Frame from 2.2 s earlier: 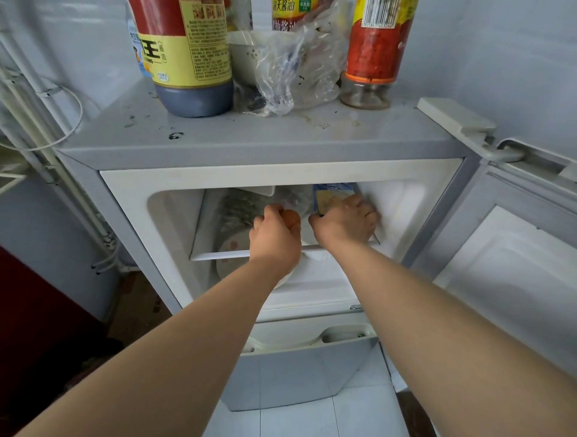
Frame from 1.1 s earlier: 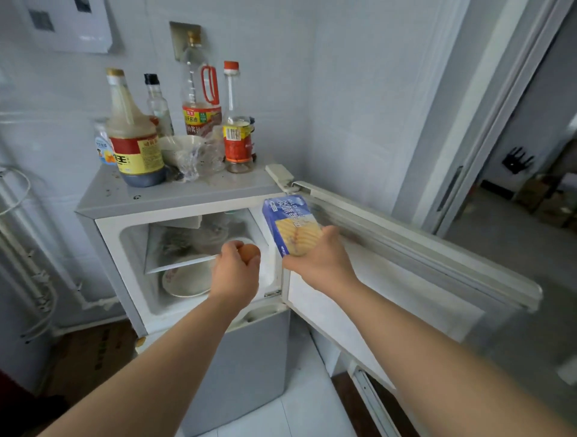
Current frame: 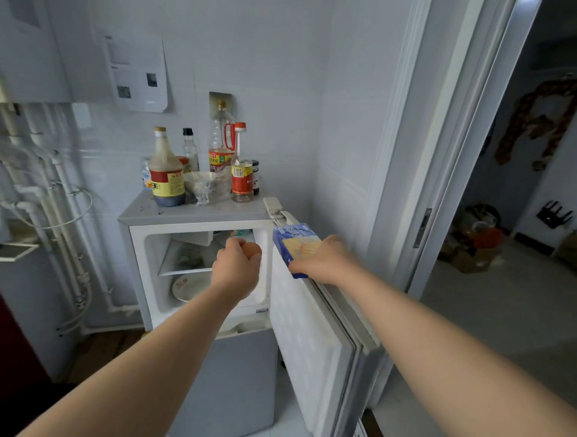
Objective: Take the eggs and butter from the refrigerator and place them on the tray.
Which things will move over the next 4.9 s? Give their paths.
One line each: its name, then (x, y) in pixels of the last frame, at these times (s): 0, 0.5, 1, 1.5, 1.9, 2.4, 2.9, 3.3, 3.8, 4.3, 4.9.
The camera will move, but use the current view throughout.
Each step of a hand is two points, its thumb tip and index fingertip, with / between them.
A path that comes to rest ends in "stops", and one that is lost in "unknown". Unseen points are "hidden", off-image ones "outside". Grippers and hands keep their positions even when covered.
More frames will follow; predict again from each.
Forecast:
grey upper refrigerator door: (320, 329) (251, 319) (216, 305) (215, 283) (218, 272) (218, 272) (218, 272) (218, 272) hidden hidden hidden
blue and yellow butter box: (298, 247) (219, 244) (155, 227) (136, 207) (133, 204) (122, 201) (10, 255) outside hidden hidden hidden
brown egg: (252, 250) (170, 248) (95, 240) (103, 222) (100, 221) (85, 221) outside outside hidden hidden hidden
left hand: (256, 253)/(242, 242) (174, 249)/(163, 241) (99, 240)/(88, 234) (108, 224)/(99, 220) (105, 223)/(97, 218) (90, 222)/(80, 217) outside outside unknown
right hand: (293, 272)/(320, 255) (212, 262)/(238, 251) (153, 248)/(194, 234) (138, 234)/(173, 222) (135, 233)/(170, 220) (122, 231)/(158, 219) (8, 295)/(61, 261) outside unknown

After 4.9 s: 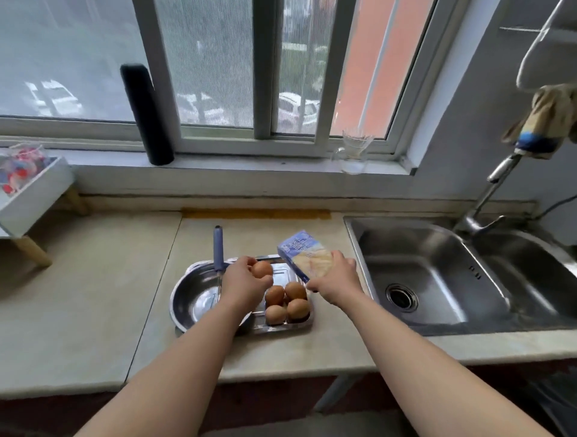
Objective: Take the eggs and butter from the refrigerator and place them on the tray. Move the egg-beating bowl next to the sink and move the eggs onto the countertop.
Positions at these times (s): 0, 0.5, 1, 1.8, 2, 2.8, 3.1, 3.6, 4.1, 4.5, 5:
blue and yellow butter box: (307, 256) (292, 254) (284, 254) (257, 260) stops
brown egg: (261, 269) (272, 262) (269, 271) (268, 267) (215, 282) stops
rectangular steel tray: (248, 296) (248, 296) (248, 296) (248, 296) (248, 296) (248, 295) (233, 296) (216, 298) stops
round steel mixing bowl: (207, 297) (207, 297) (207, 297) (207, 297) (207, 297) (207, 297) (207, 297) (207, 297) (174, 294) stops
left hand: (269, 279)/(259, 264) (277, 270)/(271, 258) (269, 274)/(264, 265) (269, 261)/(265, 259) (266, 272)/(265, 267) (253, 330)/(260, 333) (239, 329)/(242, 334) (216, 335)/(220, 342) (194, 326)/(202, 328) (131, 301)/(129, 300) (134, 319)/(139, 313)
right hand: (307, 284)/(328, 255) (296, 277)/(311, 254) (290, 275)/(307, 251) (289, 281)/(314, 257) (293, 286)/(309, 271) (309, 304)/(302, 292) (294, 307)/(286, 297) (271, 310)/(268, 299) (258, 296)/(257, 289) (227, 300)/(220, 305) (221, 300)/(217, 298)

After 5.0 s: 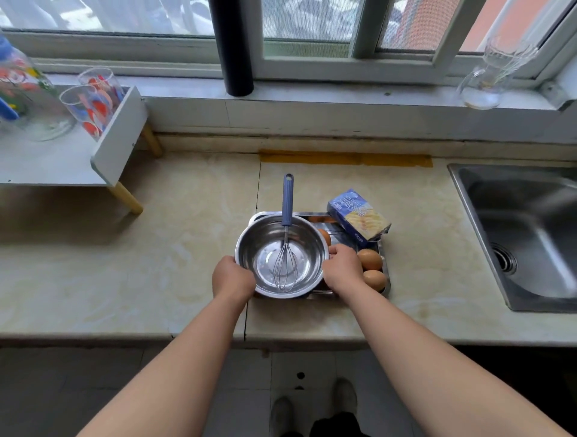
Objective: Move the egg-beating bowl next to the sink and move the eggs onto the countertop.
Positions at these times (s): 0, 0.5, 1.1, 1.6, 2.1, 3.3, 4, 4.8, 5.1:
round steel mixing bowl: (282, 255) (338, 244) (466, 263) (467, 276) (455, 278) (467, 276) stops
left hand: (244, 277)/(246, 271) (294, 258)/(302, 240) (443, 271)/(436, 267) (450, 297)/(434, 274) (422, 275)/(409, 253) (367, 280)/(346, 270) (360, 287)/(343, 279) (358, 288)/(338, 278) (358, 285)/(341, 274)
right hand: (331, 263)/(323, 260) (385, 257)/(383, 257) (509, 281)/(528, 290) (504, 303)/(518, 302) (502, 298)/(502, 294) (423, 277)/(414, 267) (372, 282)/(377, 269) (363, 286)/(376, 277) (362, 284)/(376, 276)

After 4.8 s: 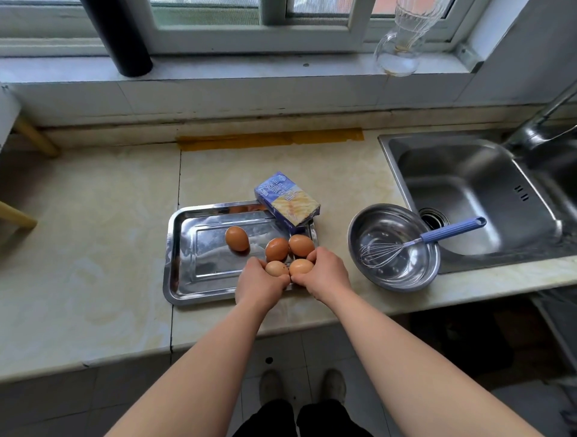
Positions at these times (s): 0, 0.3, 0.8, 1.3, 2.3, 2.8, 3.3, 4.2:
pale brown egg: (277, 269) (276, 268) (280, 251) (359, 184) (380, 186) (377, 187) (378, 189) (380, 198)
light brown egg: (301, 268) (301, 268) (319, 246) (414, 181) (399, 196) (401, 197) (400, 197) (400, 204)
left hand: (289, 277)/(270, 269) (289, 275)/(273, 264) (293, 257)/(277, 248) (371, 192)/(354, 185) (385, 199)/(376, 187) (383, 196)/(368, 185) (383, 194)/(360, 183) (374, 187)/(359, 189)
right hand: (295, 274)/(308, 262) (293, 273)/(308, 262) (308, 248)/(326, 239) (406, 185)/(408, 185) (396, 200)/(390, 191) (398, 199)/(392, 193) (397, 198)/(391, 192) (397, 207)/(391, 189)

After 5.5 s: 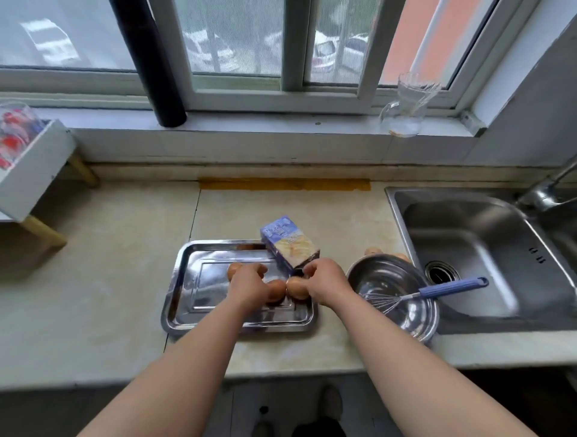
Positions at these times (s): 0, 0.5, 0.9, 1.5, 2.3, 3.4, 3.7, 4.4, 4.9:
dark brown egg: (275, 290) (276, 288) (274, 280) (346, 233) (370, 242) stops
brown egg: (298, 287) (298, 286) (299, 281) (392, 233) (391, 245) (399, 244) stops
left hand: (282, 286)/(265, 271) (278, 296)/(272, 275) (281, 288)/(270, 272) (359, 240)/(348, 228) (385, 243)/(373, 234) (363, 233)/(346, 223) (297, 236)/(291, 231) (237, 268)/(226, 253) (204, 280)/(207, 270)
right hand: (298, 282)/(305, 286) (292, 291)/(300, 280) (289, 290)/(300, 278) (390, 237)/(394, 234) (396, 242)/(402, 242) (382, 233)/(388, 227) (334, 237)/(342, 222) (281, 251)/(284, 236) (228, 282)/(235, 258)

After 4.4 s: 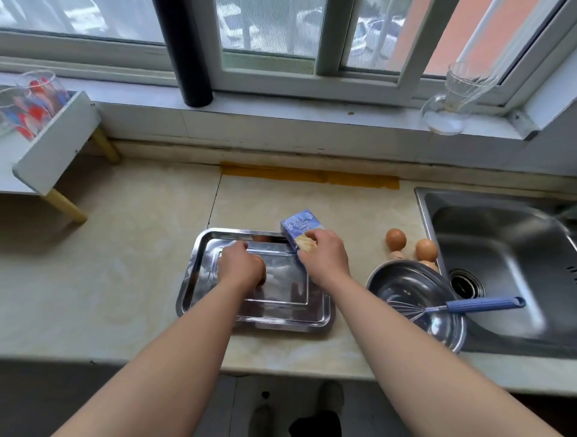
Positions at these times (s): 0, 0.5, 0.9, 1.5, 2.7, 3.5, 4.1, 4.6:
blue and yellow butter box: (304, 232) (304, 232) (304, 232) (333, 235) (370, 239) stops
brown egg: (253, 265) (253, 264) (276, 240) (378, 217) (409, 231) (411, 236) stops
left hand: (255, 261)/(245, 244) (221, 270)/(224, 260) (250, 258)/(246, 258) (335, 240)/(316, 230) (365, 239)/(351, 238) (364, 239)/(348, 244) (349, 234)/(334, 228) (282, 230)/(271, 223)
right hand: (303, 249)/(306, 232) (245, 275)/(253, 251) (267, 250)/(273, 230) (370, 223)/(378, 208) (414, 231)/(411, 226) (416, 231)/(415, 227) (398, 224)/(404, 214) (340, 228)/(346, 213)

